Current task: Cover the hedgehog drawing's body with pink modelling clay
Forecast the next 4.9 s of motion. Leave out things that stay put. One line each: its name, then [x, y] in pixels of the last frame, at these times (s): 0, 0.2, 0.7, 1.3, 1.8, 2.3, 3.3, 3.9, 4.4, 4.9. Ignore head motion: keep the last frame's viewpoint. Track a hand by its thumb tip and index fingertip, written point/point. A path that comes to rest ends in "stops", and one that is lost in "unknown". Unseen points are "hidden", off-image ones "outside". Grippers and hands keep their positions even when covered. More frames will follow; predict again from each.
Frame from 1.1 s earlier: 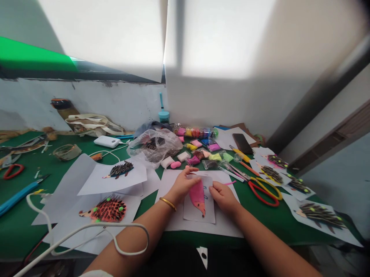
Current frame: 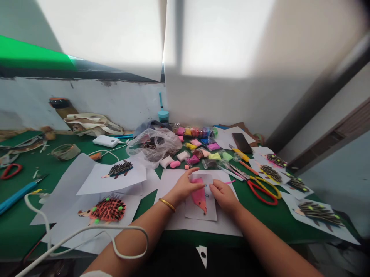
left hand: [205, 185]/[200, 170] [203, 180]/[198, 168] [205, 181]/[200, 170] [206, 182]/[201, 171] [205, 180]/[199, 170] [204, 179]/[199, 169] [203, 177]/[197, 167] [204, 178]/[197, 168] [205, 181]/[199, 170] [207, 183]/[200, 171]
right hand: [209, 185]/[215, 192] [210, 184]/[215, 192] [207, 186]/[204, 184] [209, 183]/[205, 185] [207, 186]/[203, 185] [206, 189]/[204, 189] [206, 192]/[205, 194] [206, 191]/[203, 192] [207, 187]/[203, 185] [208, 186]/[203, 183]

